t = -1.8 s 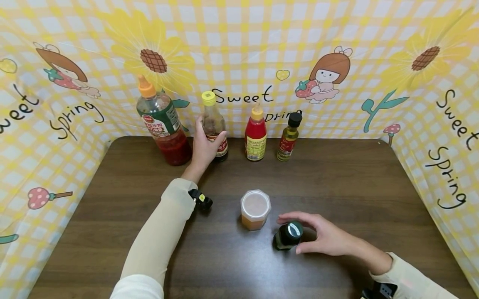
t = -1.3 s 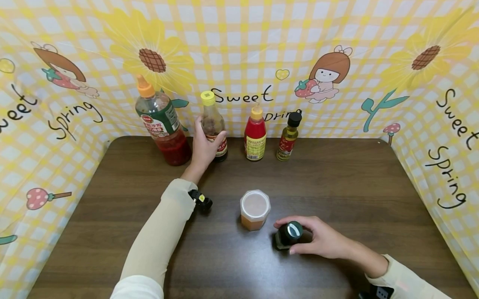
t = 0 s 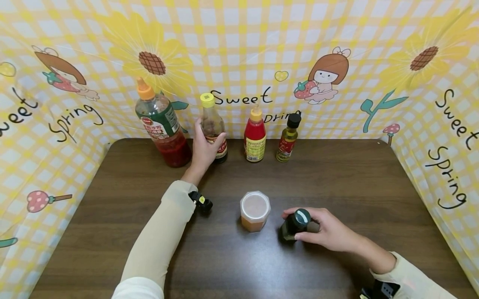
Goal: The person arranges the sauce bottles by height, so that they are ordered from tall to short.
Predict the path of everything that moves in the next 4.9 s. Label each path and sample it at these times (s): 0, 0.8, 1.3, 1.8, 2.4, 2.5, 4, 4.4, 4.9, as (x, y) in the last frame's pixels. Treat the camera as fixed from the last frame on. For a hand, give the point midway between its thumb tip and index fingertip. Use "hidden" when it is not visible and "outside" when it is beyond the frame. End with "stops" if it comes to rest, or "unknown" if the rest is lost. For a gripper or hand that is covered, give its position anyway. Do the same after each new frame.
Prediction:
small dark green bottle: (295, 225) (314, 195) (318, 171) (316, 151) (314, 144) stops
right hand: (280, 223) (299, 190) (304, 166) (301, 148) (300, 138) (300, 138) (317, 138) (324, 150) (309, 168)

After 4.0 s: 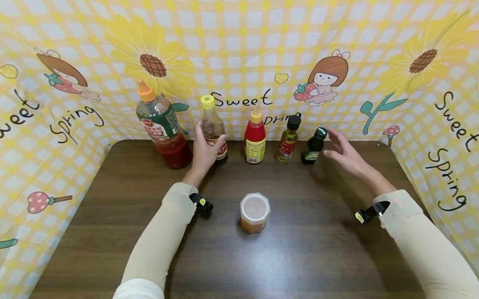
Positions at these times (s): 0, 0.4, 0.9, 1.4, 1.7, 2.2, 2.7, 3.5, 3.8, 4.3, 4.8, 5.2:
amber jar with white lid: (254, 213) (254, 213) (254, 213) (254, 213) (254, 213) (254, 213) (254, 213) (254, 214) (255, 214) (257, 213) (277, 202) (300, 189)
right hand: (317, 140) (324, 151) (309, 170) (283, 188) (268, 196) (248, 202) (239, 203) (238, 208) (239, 209) (241, 206) (262, 195) (286, 181)

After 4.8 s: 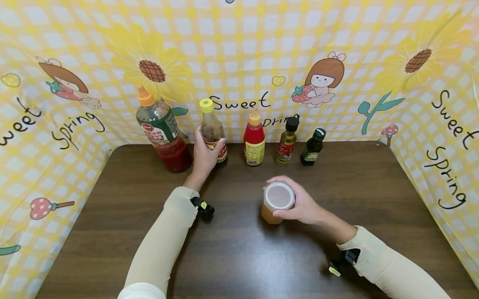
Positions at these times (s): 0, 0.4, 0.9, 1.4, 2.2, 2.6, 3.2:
amber jar with white lid: (277, 203) (299, 190) (325, 177) (342, 164) (343, 154) (342, 151) (342, 150)
right hand: (262, 196) (285, 182) (313, 165) (330, 152) (333, 141) stops

